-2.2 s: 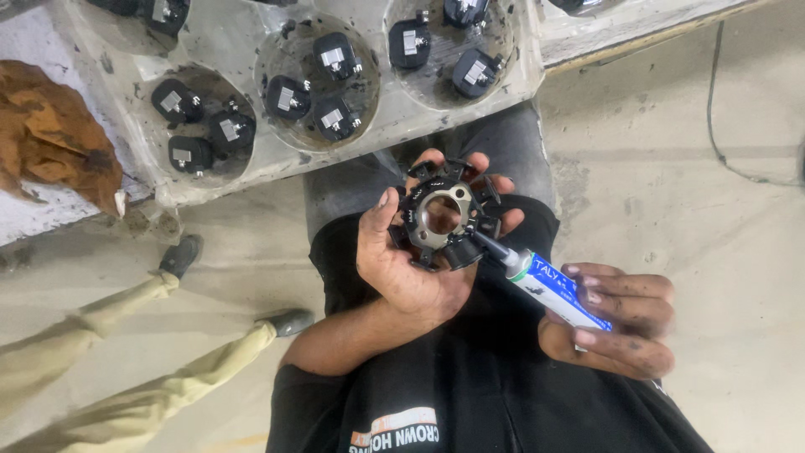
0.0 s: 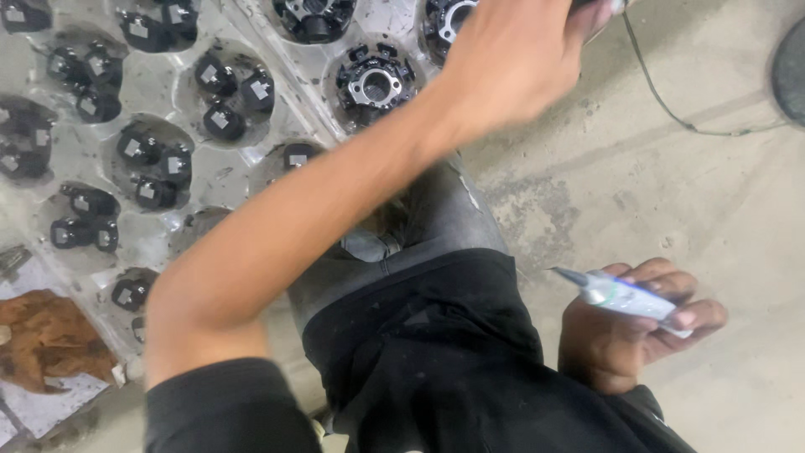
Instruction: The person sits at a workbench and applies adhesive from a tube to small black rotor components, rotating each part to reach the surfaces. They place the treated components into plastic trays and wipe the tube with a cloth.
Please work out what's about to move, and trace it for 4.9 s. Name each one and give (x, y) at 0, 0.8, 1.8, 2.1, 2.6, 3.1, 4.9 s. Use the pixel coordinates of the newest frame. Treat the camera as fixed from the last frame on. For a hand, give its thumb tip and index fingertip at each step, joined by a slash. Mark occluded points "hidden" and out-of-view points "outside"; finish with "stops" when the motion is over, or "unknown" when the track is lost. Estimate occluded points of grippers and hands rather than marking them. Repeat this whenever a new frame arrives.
blue and white adhesive tube: (625, 297) (470, 291) (459, 343) (457, 345) (462, 347) (481, 351) (621, 301)
black ring-shaped rotor with metal hub: (591, 6) (326, 295) (304, 340) (309, 331) (314, 324) (320, 316) hidden
left hand: (592, 32)/(583, 2) (280, 335)/(309, 238) (294, 371)/(325, 309) (301, 354)/(332, 301) (299, 345)/(331, 298) (260, 330)/(306, 284) unknown
right hand: (641, 314)/(674, 314) (486, 310)/(510, 283) (460, 354)/(486, 367) (464, 360)/(488, 366) (466, 357)/(492, 372) (484, 365)/(524, 375) (642, 319)/(689, 332)

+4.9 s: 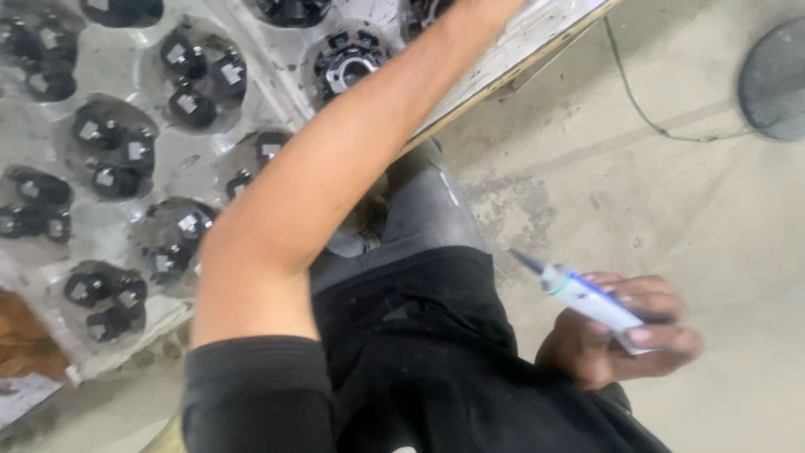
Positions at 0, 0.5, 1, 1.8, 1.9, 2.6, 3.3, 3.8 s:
blue and white adhesive tube: (589, 299) (580, 278) (577, 258) (395, 324) (418, 313) (414, 348) (403, 353) (405, 358)
black ring-shaped rotor with metal hub: hidden hidden hidden (279, 302) (252, 316) (220, 368) (236, 345) (248, 339)
right hand: (607, 318)/(651, 330) (588, 290)/(624, 305) (591, 270)/(609, 276) (413, 333)/(441, 309) (421, 329)/(456, 317) (416, 353)/(444, 370) (404, 363)/(432, 376) (409, 380)/(438, 380)

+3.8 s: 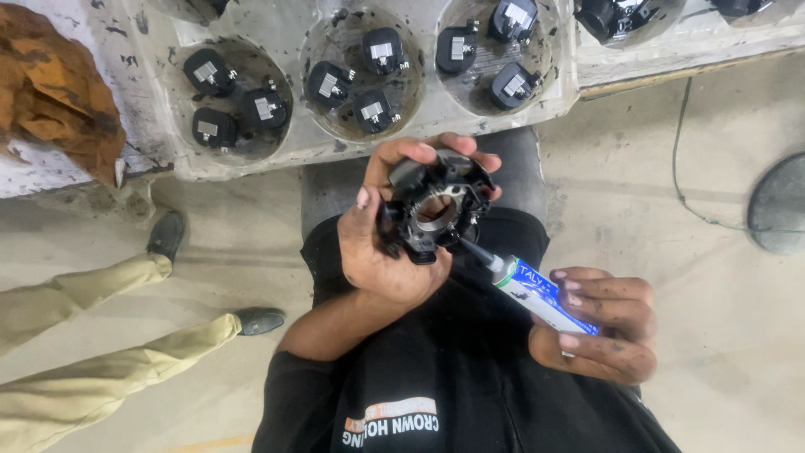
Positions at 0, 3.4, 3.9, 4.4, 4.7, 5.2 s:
blue and white adhesive tube: (540, 294) (661, 178) (665, 178) (646, 198) (593, 216) (531, 243)
small black coil component: hidden hidden hidden outside (358, 131) (404, 184)
right hand: (542, 316)/(572, 326) (676, 180)/(706, 202) (679, 180)/(702, 204) (656, 203)/(690, 216) (601, 224)/(649, 233) (551, 242)/(587, 270)

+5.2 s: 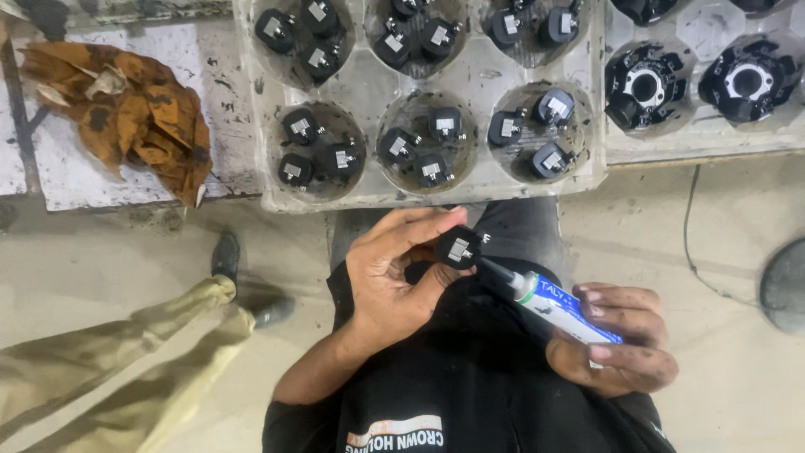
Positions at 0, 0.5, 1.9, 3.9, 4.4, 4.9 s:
blue and white adhesive tube: (561, 310) (563, 320) (581, 325) (621, 212) (627, 226) (628, 265)
small black coil component: (459, 248) (473, 256) (497, 279) hidden hidden hidden
left hand: (470, 261)/(459, 212) (477, 273)/(478, 227) (488, 299)/(504, 254) unknown
right hand: (579, 311)/(612, 340) (562, 336)/(591, 350) (593, 328)/(627, 358) (621, 217)/(659, 234) (631, 231)/(667, 253) (629, 270)/(671, 289)

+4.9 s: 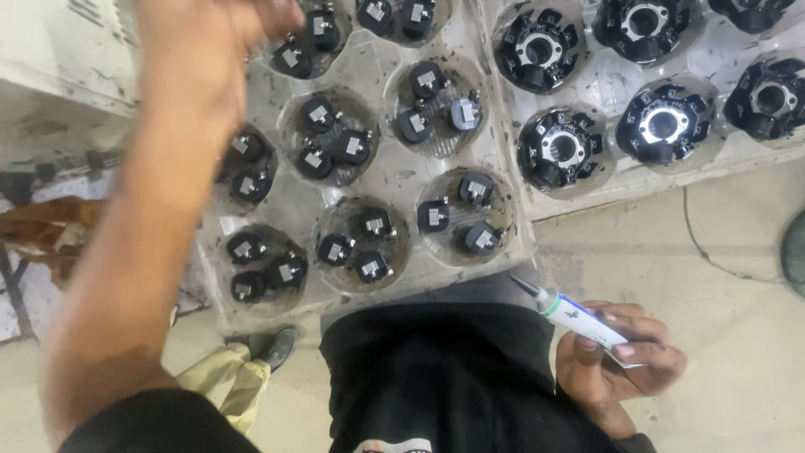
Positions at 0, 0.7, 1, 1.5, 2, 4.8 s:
blue and white adhesive tube: (589, 326) (521, 384) (523, 395) (524, 392) (526, 390) (565, 290)
small black coil component: hidden (404, 350) (412, 353) (421, 347) (420, 341) hidden
left hand: (294, 41)/outside (413, 358)/(396, 326) (426, 363)/(410, 326) (432, 365)/(421, 323) (432, 358)/(418, 315) unknown
right hand: (589, 333)/(635, 347) (521, 399)/(566, 420) (519, 392)/(559, 427) (528, 404)/(558, 428) (529, 410)/(561, 424) (565, 293)/(603, 309)

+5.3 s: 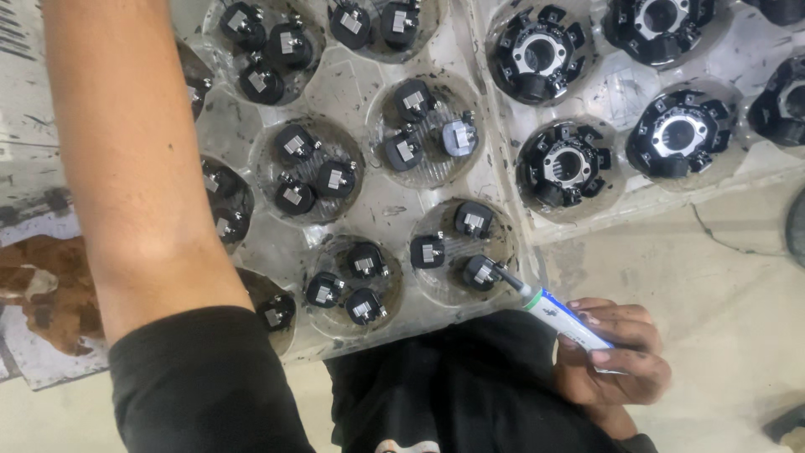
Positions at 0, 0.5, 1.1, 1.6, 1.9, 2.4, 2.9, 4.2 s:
blue and white adhesive tube: (566, 322) (568, 366) (509, 431) (521, 440) (514, 440) (521, 430) (522, 435) (536, 440)
small black coil component: hidden hidden (368, 418) (405, 399) (409, 401) (416, 392) (416, 383) (432, 409)
right hand: (568, 327)/(608, 347) (584, 376)/(621, 394) outside (521, 437)/outside outside (515, 451)/outside outside (536, 448)/outside

